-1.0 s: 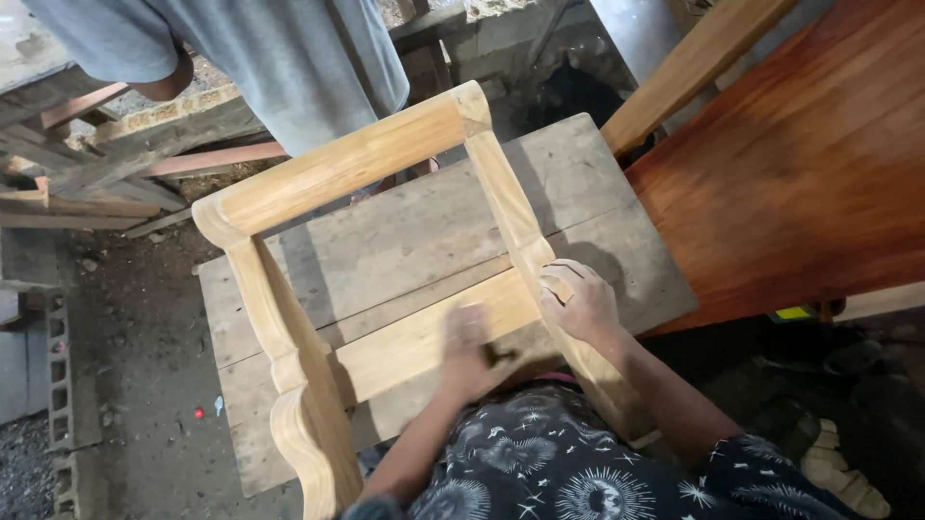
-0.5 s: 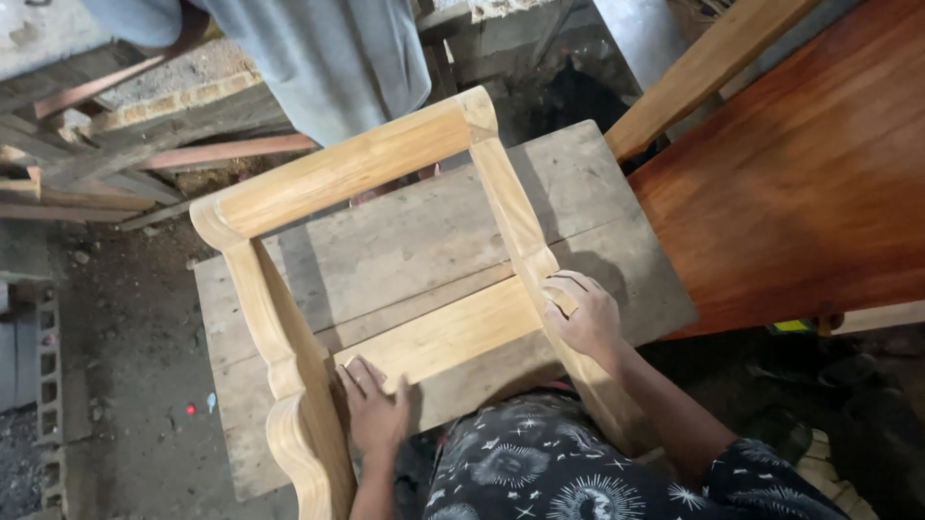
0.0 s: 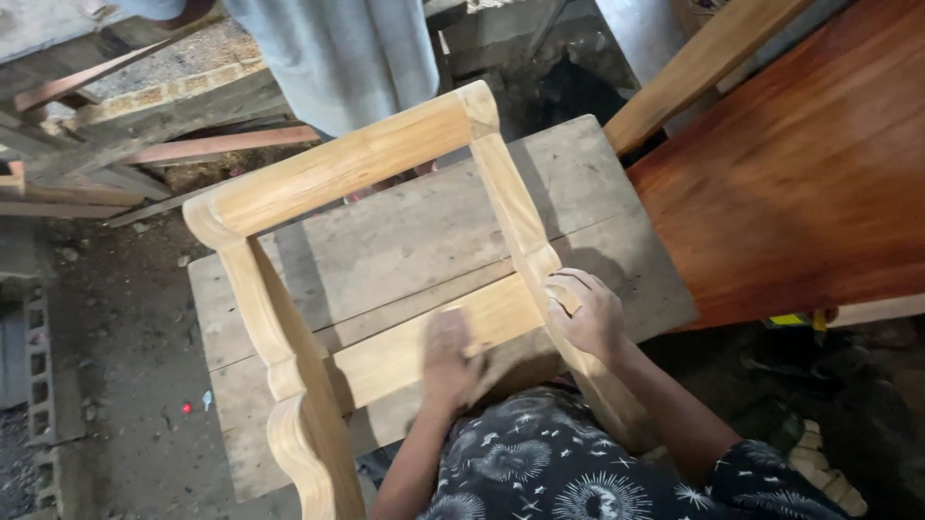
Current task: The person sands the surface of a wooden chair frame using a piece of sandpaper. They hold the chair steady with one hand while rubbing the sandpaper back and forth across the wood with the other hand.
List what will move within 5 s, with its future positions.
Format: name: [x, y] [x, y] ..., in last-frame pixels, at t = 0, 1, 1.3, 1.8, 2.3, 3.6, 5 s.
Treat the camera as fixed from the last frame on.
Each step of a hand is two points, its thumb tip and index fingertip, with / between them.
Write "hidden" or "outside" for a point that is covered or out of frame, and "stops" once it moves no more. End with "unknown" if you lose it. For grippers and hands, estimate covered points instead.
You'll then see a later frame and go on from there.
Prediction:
reddish-brown sandpaper piece: [448, 322] [373, 375] [492, 287] [372, 378] [464, 329] [519, 318] [460, 338]
left hand: [485, 352]/[460, 322] [409, 371]/[361, 363] [537, 330]/[503, 284] [408, 384]/[362, 368] [499, 363]/[473, 327] [538, 344]/[538, 334] [449, 334]/[441, 359]
right hand: [550, 303]/[549, 285] [551, 303]/[553, 283] [552, 302]/[553, 285] [560, 303]/[551, 287] [553, 305]/[552, 285] [551, 306]/[550, 288] [461, 354]/[462, 320]

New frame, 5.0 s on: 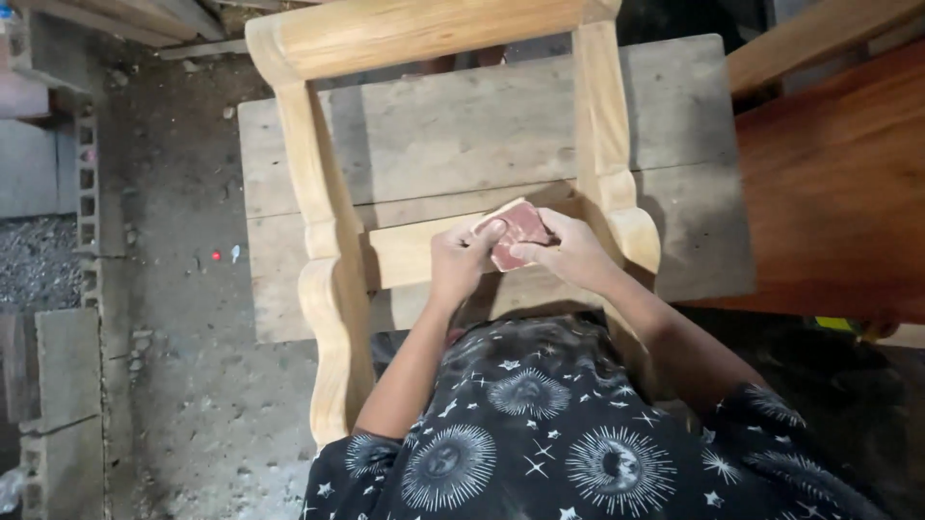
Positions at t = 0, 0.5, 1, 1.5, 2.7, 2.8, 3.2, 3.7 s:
reddish-brown sandpaper piece: [515, 234] [543, 194] [435, 215] [547, 195] [533, 228] [539, 206] [484, 230] [466, 243]
left hand: [503, 227]/[489, 250] [334, 203]/[310, 221] [330, 222]/[325, 232] [336, 218]/[331, 239] [315, 252]/[303, 231] [316, 251]/[306, 233] [317, 261]/[316, 245] [272, 261]/[265, 254]
right hand: [511, 250]/[521, 216] [536, 211]/[539, 189] [424, 231]/[418, 224] [521, 203]/[521, 191] [520, 243]/[515, 236] [508, 220]/[510, 214] [471, 252]/[463, 237] [443, 268]/[435, 259]

